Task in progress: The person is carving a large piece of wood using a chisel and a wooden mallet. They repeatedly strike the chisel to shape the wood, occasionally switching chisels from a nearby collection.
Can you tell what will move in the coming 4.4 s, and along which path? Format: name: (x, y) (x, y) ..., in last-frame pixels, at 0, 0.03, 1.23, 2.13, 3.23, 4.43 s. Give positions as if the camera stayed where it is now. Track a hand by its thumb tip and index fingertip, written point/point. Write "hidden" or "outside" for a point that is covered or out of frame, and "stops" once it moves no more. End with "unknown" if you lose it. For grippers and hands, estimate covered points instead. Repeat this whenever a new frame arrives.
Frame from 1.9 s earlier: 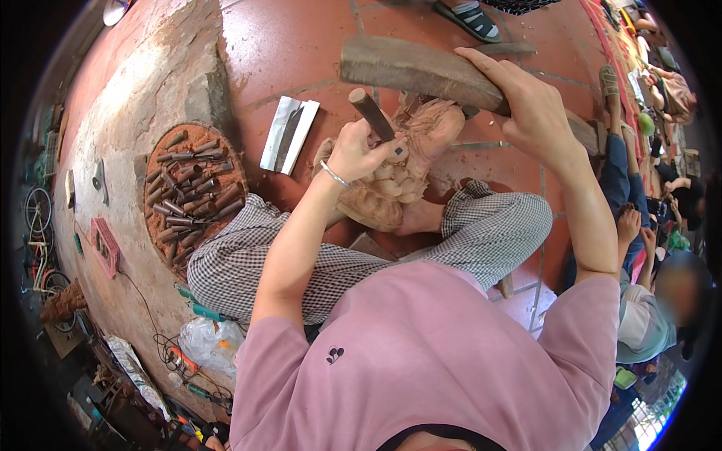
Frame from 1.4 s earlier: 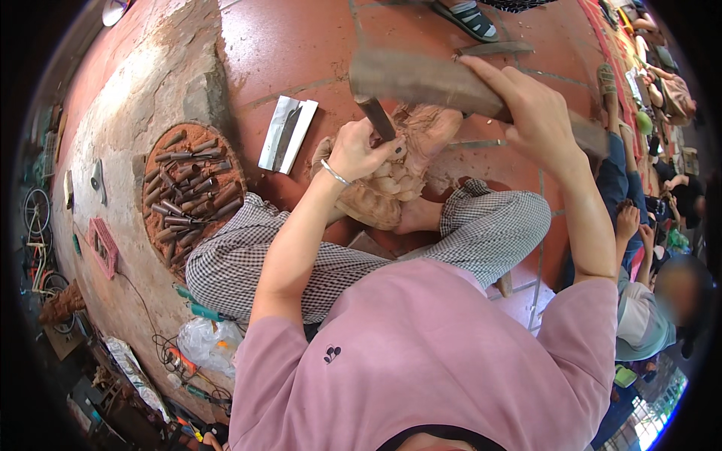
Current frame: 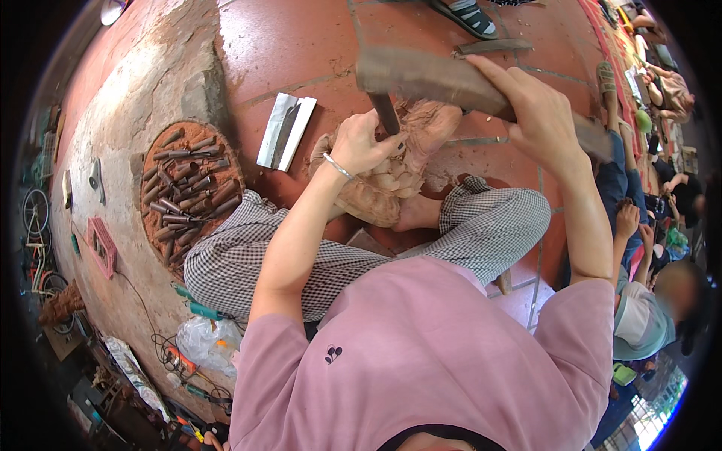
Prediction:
long wooden mallet: (483, 89) (484, 91) (482, 86) (479, 75) (486, 95) (486, 206)
dark metal chisel: (388, 118) (388, 121) (372, 112) (378, 113) (391, 125) (318, 99)
left hand: (401, 138)/(390, 131) (401, 138)/(389, 131) (396, 130)/(387, 125) (394, 132)/(389, 123) (401, 143)/(397, 127) (326, 91)/(324, 114)
right hand: (510, 109)/(476, 53) (512, 109)/(476, 53) (508, 111)/(478, 58) (504, 94)/(469, 45) (505, 114)/(477, 62) (479, 184)/(480, 188)

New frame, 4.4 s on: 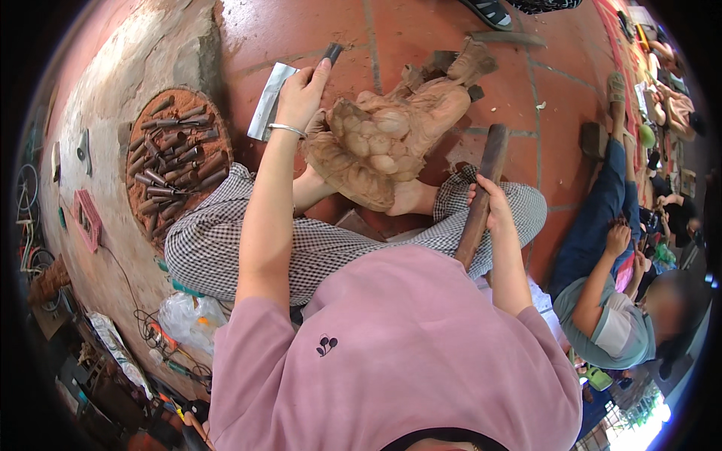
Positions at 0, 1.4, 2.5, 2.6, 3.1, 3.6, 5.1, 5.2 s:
long wooden mallet: (483, 197) (451, 243) (451, 243) (451, 243) (460, 212) (506, 231) (552, 178) (547, 176)
dark metal chisel: (318, 71) (342, 106) (350, 103) (351, 102) (313, 115) (491, 155) (465, 138) (466, 139)
carved wooden statue: (397, 127) (388, 139) (393, 133) stops
left hand: (328, 63)/(323, 87) (354, 107)/(341, 112) (358, 109)/(346, 104) (360, 111)/(347, 105) (337, 104)/(325, 99) (521, 157)/(505, 144) (503, 130)/(482, 129) (503, 132)/(481, 131)
right hand: (478, 175)/(478, 179) (429, 166)/(431, 157) (435, 134)/(416, 133) (435, 135)/(414, 133) (460, 154)/(469, 144) (495, 187)/(481, 182) (523, 197)/(531, 188) (525, 198)/(531, 189)

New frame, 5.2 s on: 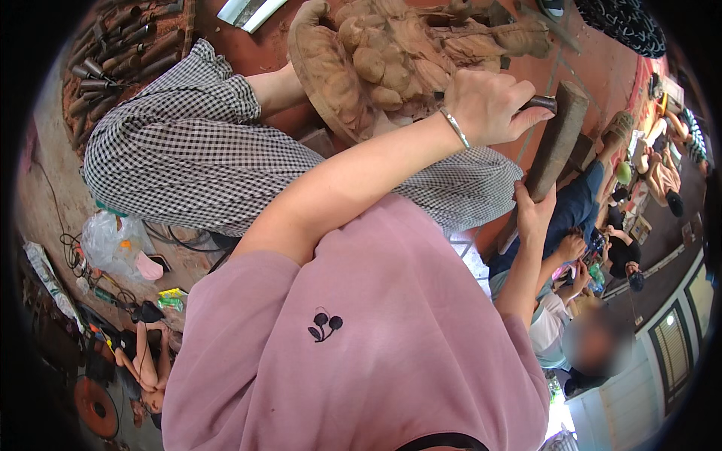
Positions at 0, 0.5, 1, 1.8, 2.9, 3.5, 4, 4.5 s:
long wooden mallet: (545, 169) (545, 171) (545, 174) (566, 173) (549, 170) (549, 176) stops
dark metal chisel: (499, 101) (496, 105) (491, 118) (501, 102) (498, 97) (498, 104) (499, 110) (498, 133)
left hand: (544, 116)/(518, 101) (542, 123)/(515, 105) (537, 148)/(512, 128) (549, 125)/(525, 104) (543, 111)/(520, 93) (543, 124)/(521, 104) (538, 134)/(516, 112) (536, 157)/(517, 133)
right hand: (520, 181)/(528, 175) (519, 181)/(529, 172) (517, 183)/(530, 177) (539, 173)/(555, 160) (522, 176)/(535, 169) (519, 181)/(534, 168) (519, 185)/(534, 179) (516, 186)/(531, 178)

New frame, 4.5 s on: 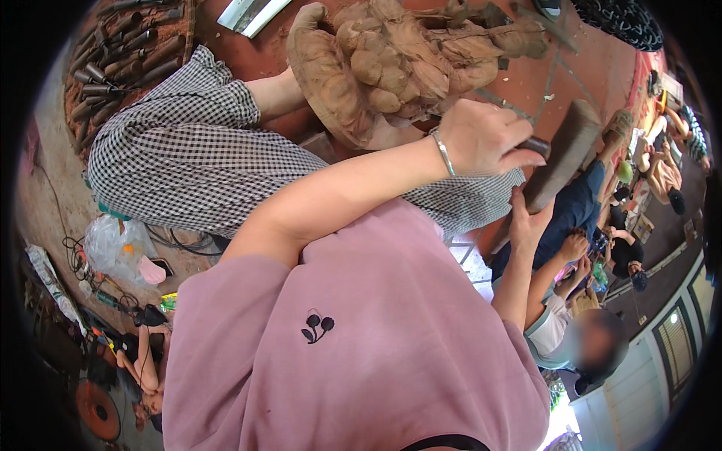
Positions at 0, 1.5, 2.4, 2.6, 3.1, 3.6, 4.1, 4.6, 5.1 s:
long wooden mallet: (548, 180) (545, 174) (548, 176) (553, 170) (537, 168) (539, 173) (539, 166) (539, 167) (558, 174)
dark metal chisel: (496, 133) (497, 111) (490, 130) (491, 112) (488, 111) (485, 112) (485, 109) (483, 107) (489, 118)
left hand: (534, 156)/(515, 133) (535, 137)/(513, 113) (527, 156)/(512, 132) (530, 138)/(515, 114) (526, 135)/(512, 113) (529, 139)/(508, 116) (529, 136)/(503, 114) (523, 131)/(506, 107) (532, 148)/(523, 119)
right hand: (516, 187)/(531, 178) (518, 181)/(538, 170) (513, 177)/(528, 174) (517, 175)/(532, 171) (517, 176)/(538, 164) (524, 176)/(546, 163) stops

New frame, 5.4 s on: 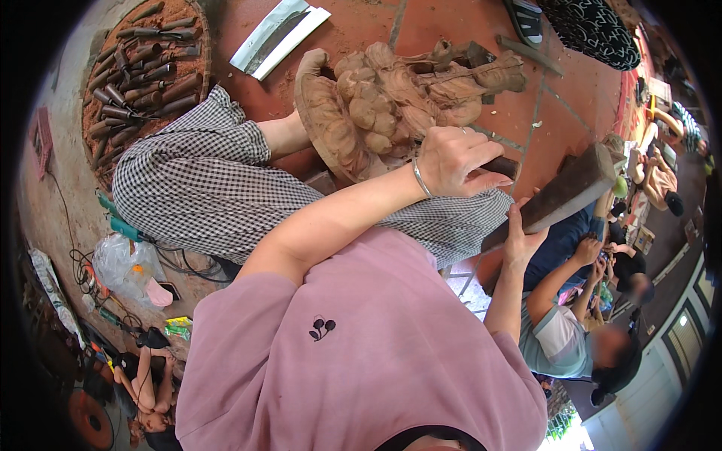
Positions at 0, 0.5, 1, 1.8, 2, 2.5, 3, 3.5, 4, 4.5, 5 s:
long wooden mallet: (549, 205) (531, 211) (532, 207) (503, 203) (520, 199) (516, 194) (504, 195) (503, 180) (519, 157) (544, 99) (553, 95)
dark metal chisel: (468, 157) (464, 163) (462, 161) (470, 148) (469, 148) (464, 140) (485, 160) (432, 78) stops
left hand: (505, 182)/(492, 157) (498, 191)/(487, 162) (494, 188)/(484, 161) (506, 166)/(490, 150) (508, 168)/(493, 150) (503, 162)/(486, 145) (522, 161)/(517, 141) (489, 49)/(461, 60) (484, 50)/(463, 61) (472, 57)/(458, 65) (474, 61)/(459, 68)
right hand: (513, 203)/(533, 191) (501, 208)/(518, 201) (502, 209)/(520, 199) (486, 204)/(494, 192) (498, 201)/(510, 188) (497, 204)/(515, 192) (480, 199)/(489, 193) (480, 190)/(489, 184) (495, 168)/(505, 158) (528, 123)/(532, 91) (537, 120)/(541, 89)

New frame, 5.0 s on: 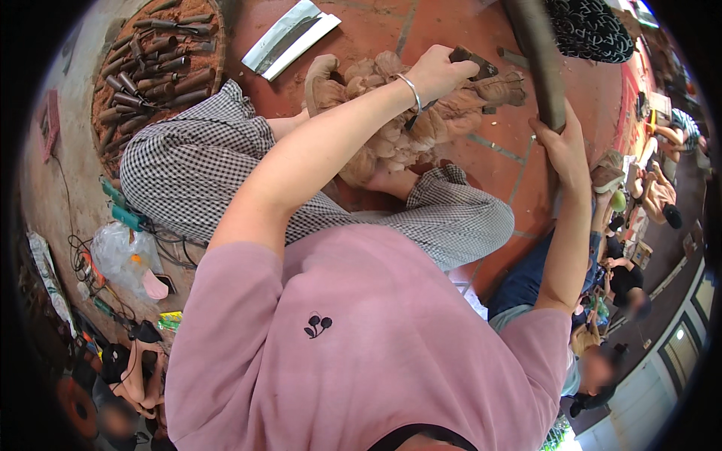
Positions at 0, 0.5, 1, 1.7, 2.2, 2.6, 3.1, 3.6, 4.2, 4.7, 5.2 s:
long wooden mallet: (551, 104) (539, 118) (538, 120) (537, 120) (542, 122) (555, 118) (544, 127) (551, 123) (543, 128) (541, 132) (548, 128)
dark metal chisel: (437, 86) (446, 91) (429, 82) (431, 85) (438, 86) (443, 92) (434, 90) (434, 88) (442, 93) (443, 96) (447, 96)
left hand: (477, 70)/(462, 76) (485, 75)/(477, 79) (467, 53)/(462, 67) (468, 60)/(460, 73) (472, 72)/(463, 80) (483, 76)/(475, 81) (476, 62)/(464, 73) (472, 57)/(457, 68) (484, 71)/(467, 80) (483, 78)/(474, 88) (485, 85)/(477, 95)
right hand: (535, 128)/(540, 98) (528, 140)/(534, 110) (521, 143)/(527, 116) (532, 134)/(536, 103) (538, 137)/(543, 106) (544, 135)/(551, 104) (535, 147)/(539, 116) (536, 143)/(540, 117) (536, 145)/(541, 114) (534, 148)/(539, 117) (534, 154)/(539, 123)

